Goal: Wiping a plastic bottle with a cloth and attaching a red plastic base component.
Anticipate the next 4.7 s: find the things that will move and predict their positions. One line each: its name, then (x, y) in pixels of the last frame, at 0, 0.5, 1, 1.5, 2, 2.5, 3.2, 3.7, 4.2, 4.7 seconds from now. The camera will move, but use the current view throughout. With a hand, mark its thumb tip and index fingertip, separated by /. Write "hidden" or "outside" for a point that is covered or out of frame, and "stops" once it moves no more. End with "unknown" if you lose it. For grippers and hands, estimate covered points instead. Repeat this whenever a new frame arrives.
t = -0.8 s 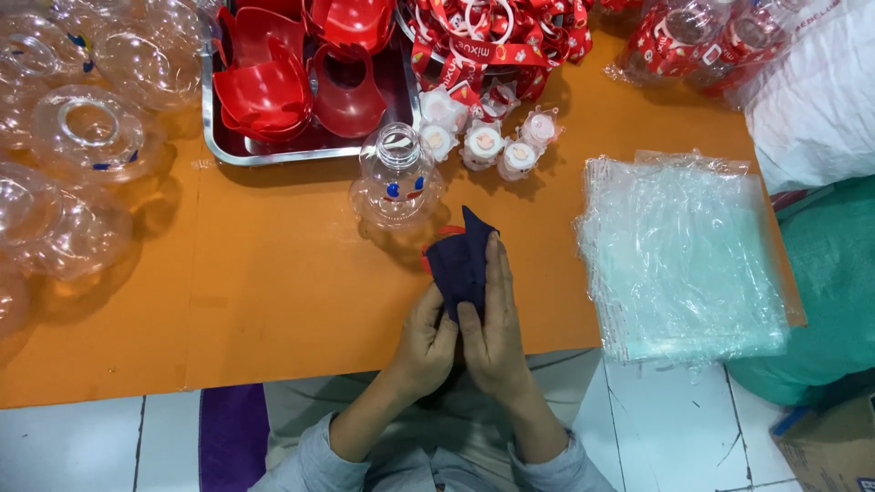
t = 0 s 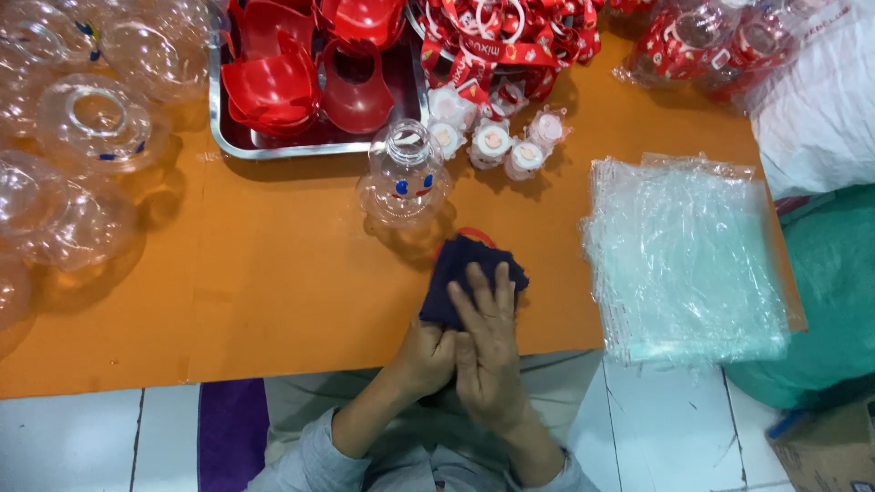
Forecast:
dark navy cloth: (468, 277) (475, 238) (498, 253) (507, 287) (439, 316) (420, 315) (414, 292) (415, 316) (425, 269) (418, 291)
red plastic base piece: (465, 246) (468, 286) (481, 291) (468, 280) (443, 303) (428, 295) stops
left hand: (468, 305)/(485, 292) (484, 317)/(484, 330) (485, 321)/(502, 324) (449, 294)/(441, 247) (412, 283)/(448, 251) (395, 270)/(436, 246) (398, 264)/(438, 249) (396, 265)/(447, 251) (402, 265)/(442, 254) (400, 261)/(443, 245)
right hand: (463, 334)/(453, 286) (487, 269)/(463, 239) (525, 275)/(518, 240) (529, 294)/(516, 272) (434, 318)/(424, 300) (424, 328)/(410, 303) (427, 293)/(421, 286) (406, 327)/(405, 316) (429, 267)/(421, 261) (427, 306)/(423, 305)

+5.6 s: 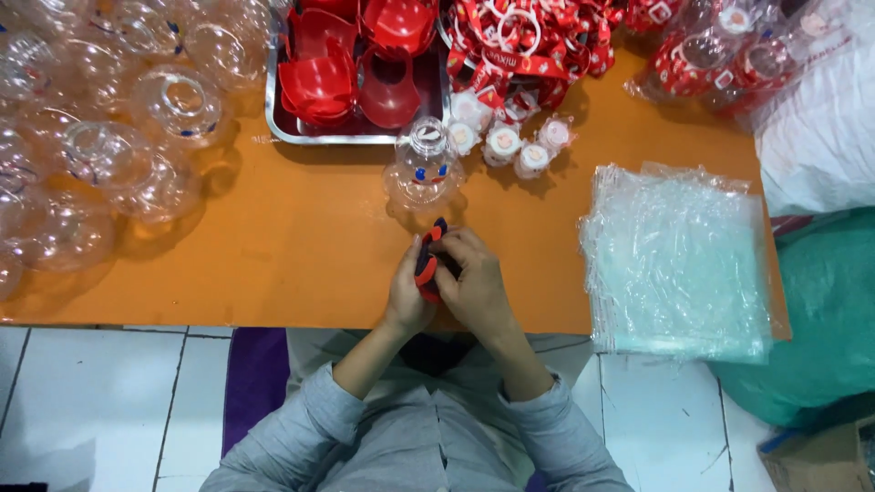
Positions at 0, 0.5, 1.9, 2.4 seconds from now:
dark navy cloth: (429, 253) (439, 265) (428, 204) (424, 231)
red plastic base piece: (429, 267) (434, 262) (428, 246) (427, 245)
right hand: (430, 260)/(424, 254) (440, 275)/(442, 274) (418, 224)/(418, 217) (419, 248)/(419, 247)

